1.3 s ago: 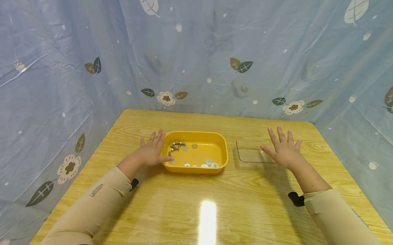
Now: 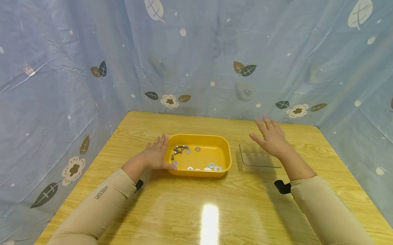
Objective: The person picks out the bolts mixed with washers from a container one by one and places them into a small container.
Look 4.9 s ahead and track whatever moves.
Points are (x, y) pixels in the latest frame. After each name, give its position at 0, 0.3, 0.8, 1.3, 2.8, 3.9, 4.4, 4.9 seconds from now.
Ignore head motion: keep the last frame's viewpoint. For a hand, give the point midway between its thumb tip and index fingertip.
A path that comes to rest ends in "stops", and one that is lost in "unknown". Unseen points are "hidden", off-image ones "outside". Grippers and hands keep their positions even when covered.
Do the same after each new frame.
right hand: (255, 126) (236, 121) (207, 119) (196, 125) (189, 145) (187, 149) stops

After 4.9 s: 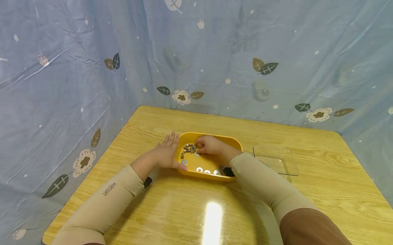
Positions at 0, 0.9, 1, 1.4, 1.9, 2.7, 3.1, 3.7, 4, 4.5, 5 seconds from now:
silver metal bolt: hidden hidden hidden (197, 146) (199, 142) (226, 127) (255, 127) (287, 141) (288, 153) (293, 155) (294, 155)
right hand: (196, 150) (195, 151) (195, 150) (197, 151) (199, 144) (224, 129) (251, 128) (280, 140) (285, 152) (290, 155) (290, 155)

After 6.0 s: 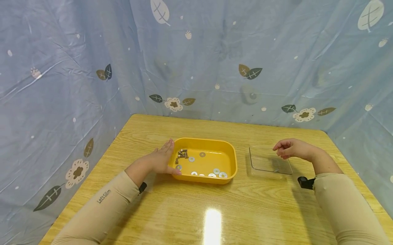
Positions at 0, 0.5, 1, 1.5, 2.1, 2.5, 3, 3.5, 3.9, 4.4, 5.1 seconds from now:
right hand: (277, 152) (266, 139) (249, 131) (226, 129) (201, 138) (193, 144) (194, 154) (191, 155) stops

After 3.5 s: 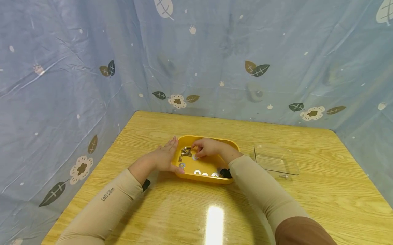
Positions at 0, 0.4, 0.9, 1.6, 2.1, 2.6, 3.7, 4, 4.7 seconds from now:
silver metal bolt: hidden hidden (192, 152) (193, 152) (192, 150) (195, 143) (214, 137) (224, 135) (257, 140)
right hand: (194, 154) (193, 155) (190, 154) (192, 154) (192, 150) (194, 143) (214, 138) (224, 136) (258, 140)

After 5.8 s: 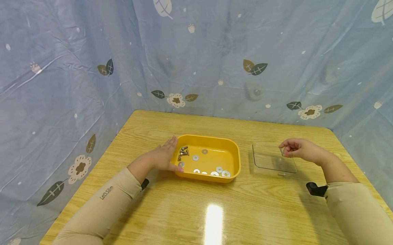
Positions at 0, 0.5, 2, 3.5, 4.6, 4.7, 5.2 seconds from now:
silver metal bolt: (282, 152) (279, 153) (277, 161) stops
right hand: (283, 152) (281, 153) (258, 134) (201, 133) (189, 146) (189, 147) (189, 154)

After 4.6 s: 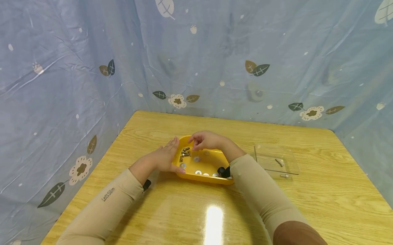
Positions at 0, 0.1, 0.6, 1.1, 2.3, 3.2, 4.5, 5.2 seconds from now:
silver metal bolt: hidden hidden hidden hidden (190, 151) (190, 151) (193, 138) (222, 136)
right hand: (191, 147) (191, 148) (191, 155) (191, 156) (189, 156) (191, 154) (193, 141) (223, 137)

